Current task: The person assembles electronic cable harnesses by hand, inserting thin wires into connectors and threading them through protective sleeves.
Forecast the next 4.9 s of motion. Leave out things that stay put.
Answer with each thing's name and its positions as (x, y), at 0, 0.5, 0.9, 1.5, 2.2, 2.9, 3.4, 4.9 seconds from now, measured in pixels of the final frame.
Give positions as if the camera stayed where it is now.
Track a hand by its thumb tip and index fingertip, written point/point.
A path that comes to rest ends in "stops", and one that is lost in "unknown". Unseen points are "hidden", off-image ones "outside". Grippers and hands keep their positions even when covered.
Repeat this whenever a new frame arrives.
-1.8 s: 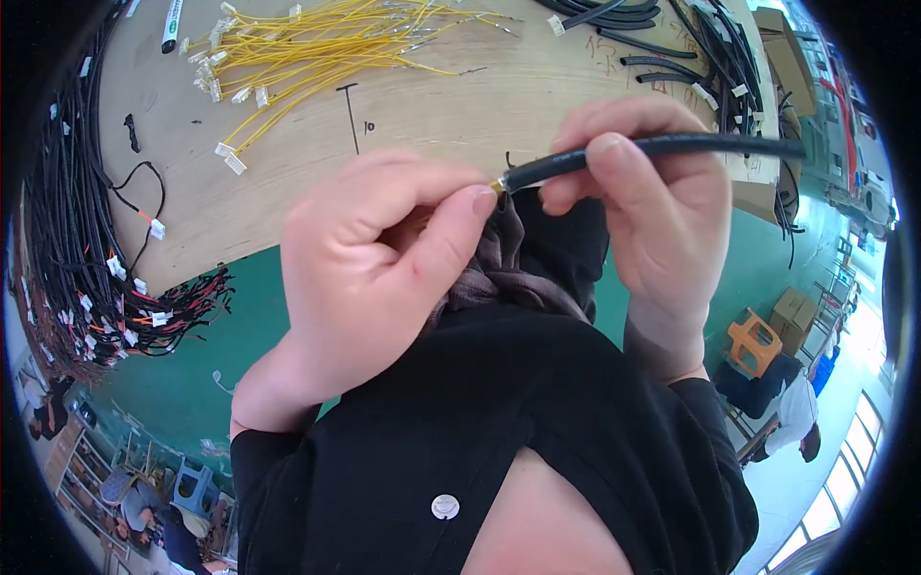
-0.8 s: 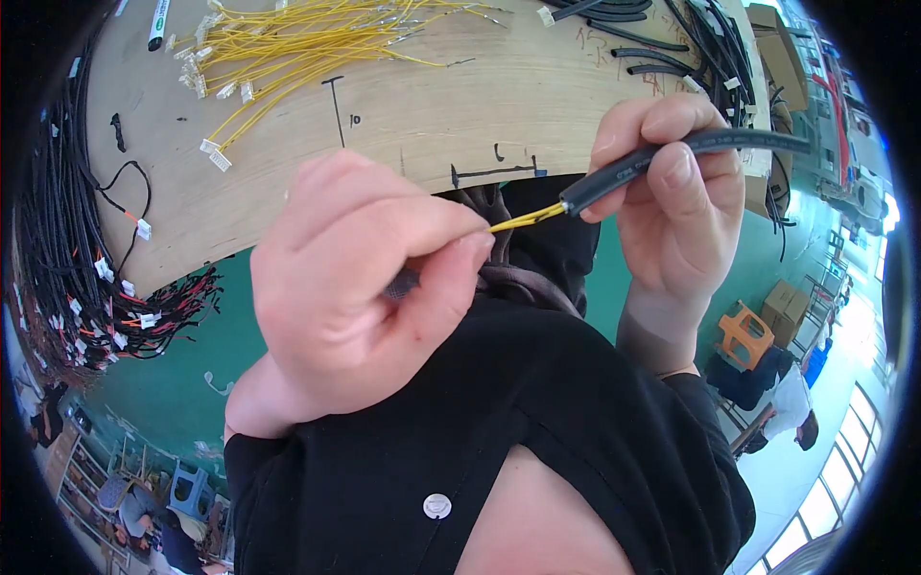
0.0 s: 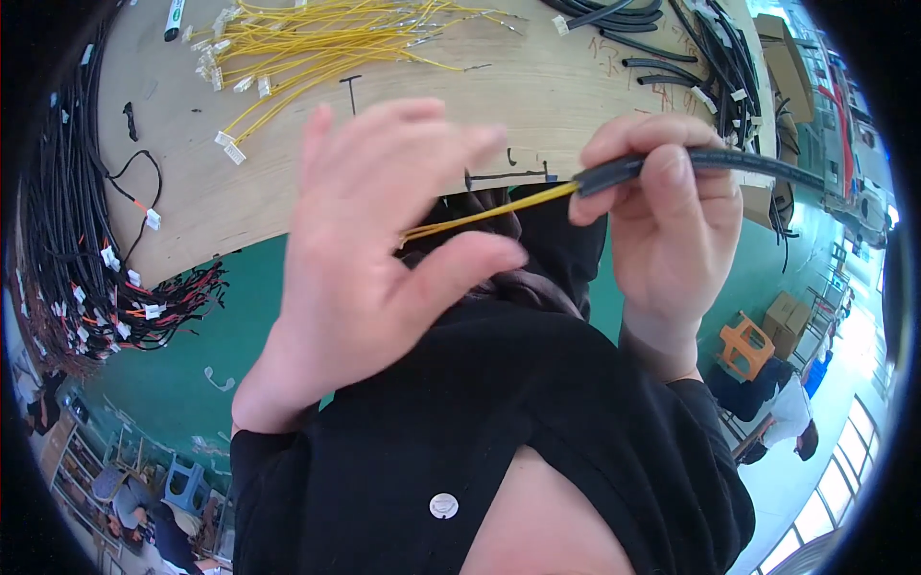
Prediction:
black protective sleeve: (701, 158) (736, 161) (758, 166) (744, 161) (750, 180) (736, 175) (748, 184) (646, 130)
yellow wire pair with white connector: (489, 213) (512, 187) (525, 161) (538, 181) (551, 163) (550, 180) (556, 181) (437, 184)
left hand: (477, 213)/(467, 162) (401, 182)/(436, 179) (407, 183)/(439, 189) (417, 158)/(465, 146) (484, 166)/(499, 151) (505, 170)/(517, 170) (496, 152)/(511, 158) (459, 175)/(475, 161)
right hand: (676, 155)/(628, 131) (706, 144)/(665, 110) (748, 156)/(700, 118) (730, 153)/(675, 123) (687, 157)/(657, 133) (655, 160)/(635, 146) (664, 181)/(636, 149) (567, 154)/(557, 110)

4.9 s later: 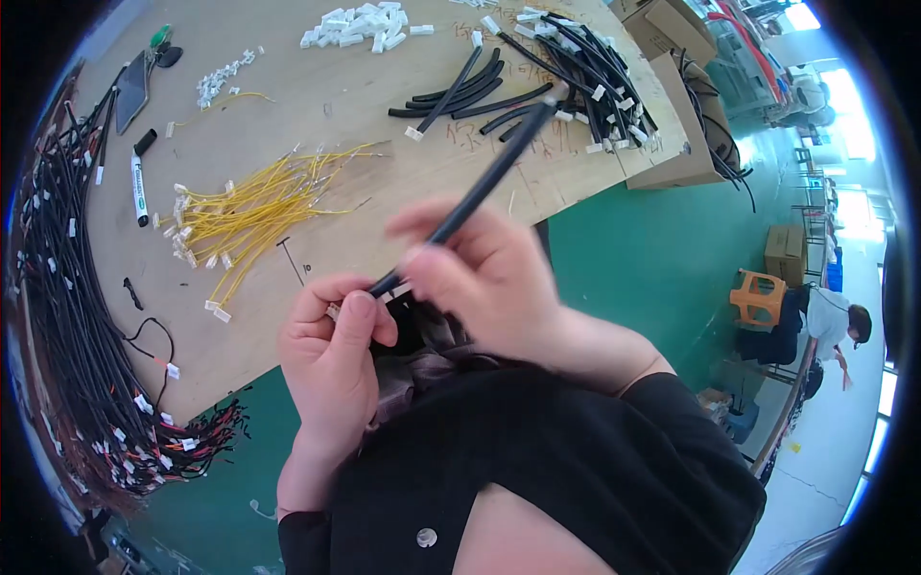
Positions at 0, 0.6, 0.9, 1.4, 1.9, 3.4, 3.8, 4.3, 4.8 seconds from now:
black protective sleeve: (475, 197) (427, 221) (429, 261) (391, 266) (380, 303) hidden hidden hidden hidden
yellow wire pair with white connector: (340, 309) (302, 332) (281, 352) (513, 187) (388, 284) (259, 287) (265, 266) (294, 278) (328, 305)
white connector housing: hidden hidden hidden hidden hidden hidden hidden (324, 194) (371, 245)
left hand: (354, 297)/(367, 280) (321, 308)/(315, 293) (322, 325)/(303, 306) (270, 358)/(259, 345) (352, 315)/(377, 276) (251, 307)/(259, 306) (256, 283)/(263, 286) (289, 298)/(283, 297) (321, 322)/(320, 323)
right hand: (413, 253)/(398, 224) (565, 161)/(546, 136) (577, 178)/(565, 163) (562, 137)/(553, 170) (409, 215)/(412, 234) (356, 39)/(358, 34) (336, 38)/(332, 33) (323, 146)/(302, 173) (387, 249)/(341, 232)

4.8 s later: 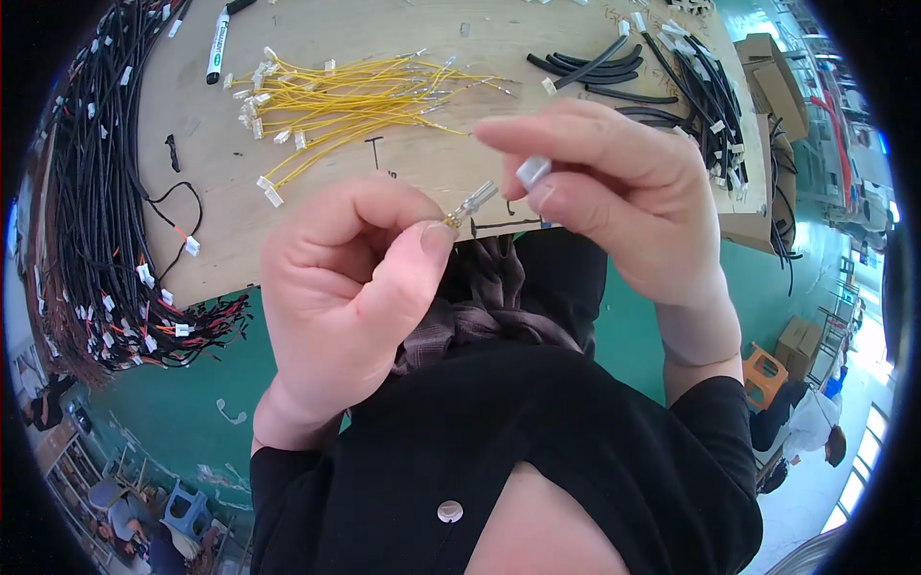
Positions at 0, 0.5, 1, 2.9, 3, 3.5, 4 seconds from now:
yellow wire pair with white connector: (455, 218) (485, 252) (497, 261) hidden (498, 218) hidden hidden
white connector housing: (534, 172) (527, 225) (530, 255) (511, 220) (515, 210) (470, 195) (497, 200)
left hand: (437, 235)/(437, 235) (462, 263)/(460, 270) (471, 271)/(469, 277) (493, 239)/(495, 248) (493, 229)/(493, 237) (460, 213)/(471, 205) (492, 223)/(508, 178)
right hand: (547, 185)/(507, 144) (556, 218)/(528, 200) (562, 266)/(558, 239) (533, 213)/(542, 199) (533, 193)/(542, 177) (468, 123)/(472, 125) (413, 12)/(420, 12)

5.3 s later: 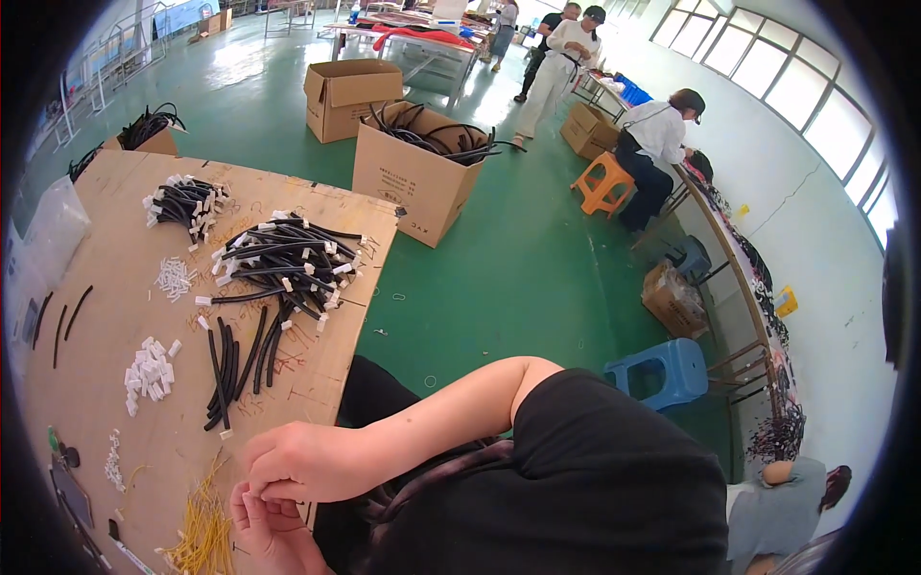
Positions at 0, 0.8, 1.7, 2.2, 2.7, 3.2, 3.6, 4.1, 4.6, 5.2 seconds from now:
white connector housing: hidden (276, 495) (297, 481) (294, 485) (303, 467) hidden hidden hidden hidden hidden
small connector locking insert: hidden (288, 480) (306, 472) hidden hidden hidden hidden hidden hidden hidden
black sleeved harness with white ends: (217, 377) (217, 377) (217, 377) (217, 377) (217, 377) (221, 337) (210, 395) hidden hidden hidden
bunch of black sleeves: (233, 371) (233, 371) (233, 371) (233, 371) (233, 371) (239, 366) (235, 402) (234, 401) (220, 373) (235, 435)
left hand: (244, 499)/(248, 482) (266, 505)/(258, 493) (283, 492)/(274, 483) (289, 489)/(280, 483) (292, 470)/(285, 461) (268, 350)/(242, 348) (238, 427)/(222, 418) (233, 402)/(214, 405) (248, 392)/(232, 394) outside
right hand: (276, 501)/(272, 497) (305, 483)/(286, 474) (324, 474)/(301, 467) (319, 478)/(296, 474) (318, 479)/(293, 469) (240, 226)/(245, 223) (269, 387)/(247, 374) (210, 282)/(220, 272) (257, 285)/(240, 259) (250, 396)/(234, 368)

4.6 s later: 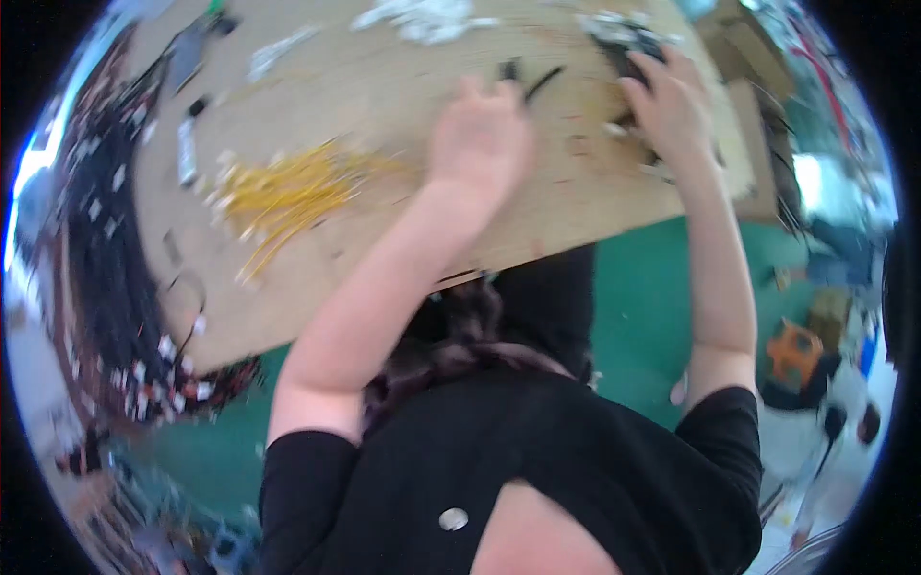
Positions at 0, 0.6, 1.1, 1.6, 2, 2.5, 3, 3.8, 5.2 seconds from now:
bunch of black sleeves: (518, 89) (483, 153) stops
black protective sleeve: hidden (544, 120) (540, 122) (307, 162) (383, 213) (455, 207) (479, 199) (533, 225) (531, 262)
yellow wire pair with white connector: (305, 227) (314, 221) (303, 219) (251, 278) (321, 295) (335, 312) (377, 307) (421, 303) hidden
left hand: (521, 132)/(503, 115) (270, 281)/(250, 273) (227, 256)/(213, 244) (194, 362)/(186, 350) (281, 363)/(274, 358) (282, 378)/(278, 374) (323, 380)/(318, 379) (409, 327)/(409, 312) (422, 322)/(416, 315)
right hand: (630, 82)/(639, 50) (520, 137)/(530, 101) (515, 172)/(503, 151) (286, 200)/(287, 219) (359, 258)/(341, 257) (450, 208)/(417, 207) (447, 228)/(409, 227) (477, 243)/(415, 242) (451, 290)/(456, 280)

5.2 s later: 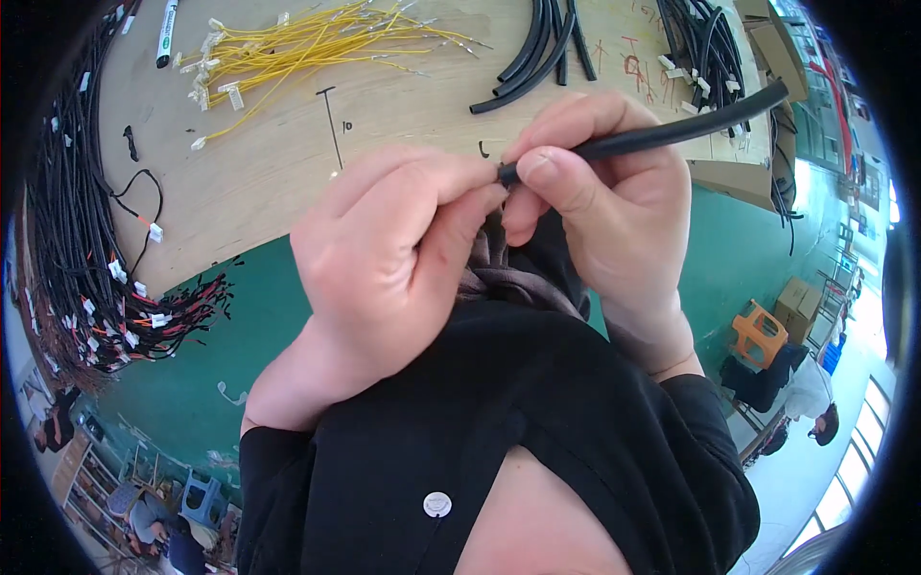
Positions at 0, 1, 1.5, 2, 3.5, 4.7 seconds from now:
black protective sleeve: (655, 137) (743, 125) (704, 134) (633, 118) hidden hidden
yellow wire pair with white connector: hidden (514, 148) (526, 146) (446, 154) (493, 170) (348, 114)
left hand: (477, 200)/(478, 185) (364, 153)/(399, 155) (429, 140)/(451, 148) (465, 155)/(456, 134) (458, 188)/(477, 181) (330, 138)/(340, 145)
right hand: (545, 151)/(543, 145) (695, 107)/(662, 99) (615, 130)/(605, 128) (489, 150)/(474, 140) (533, 127)/(539, 137) outside

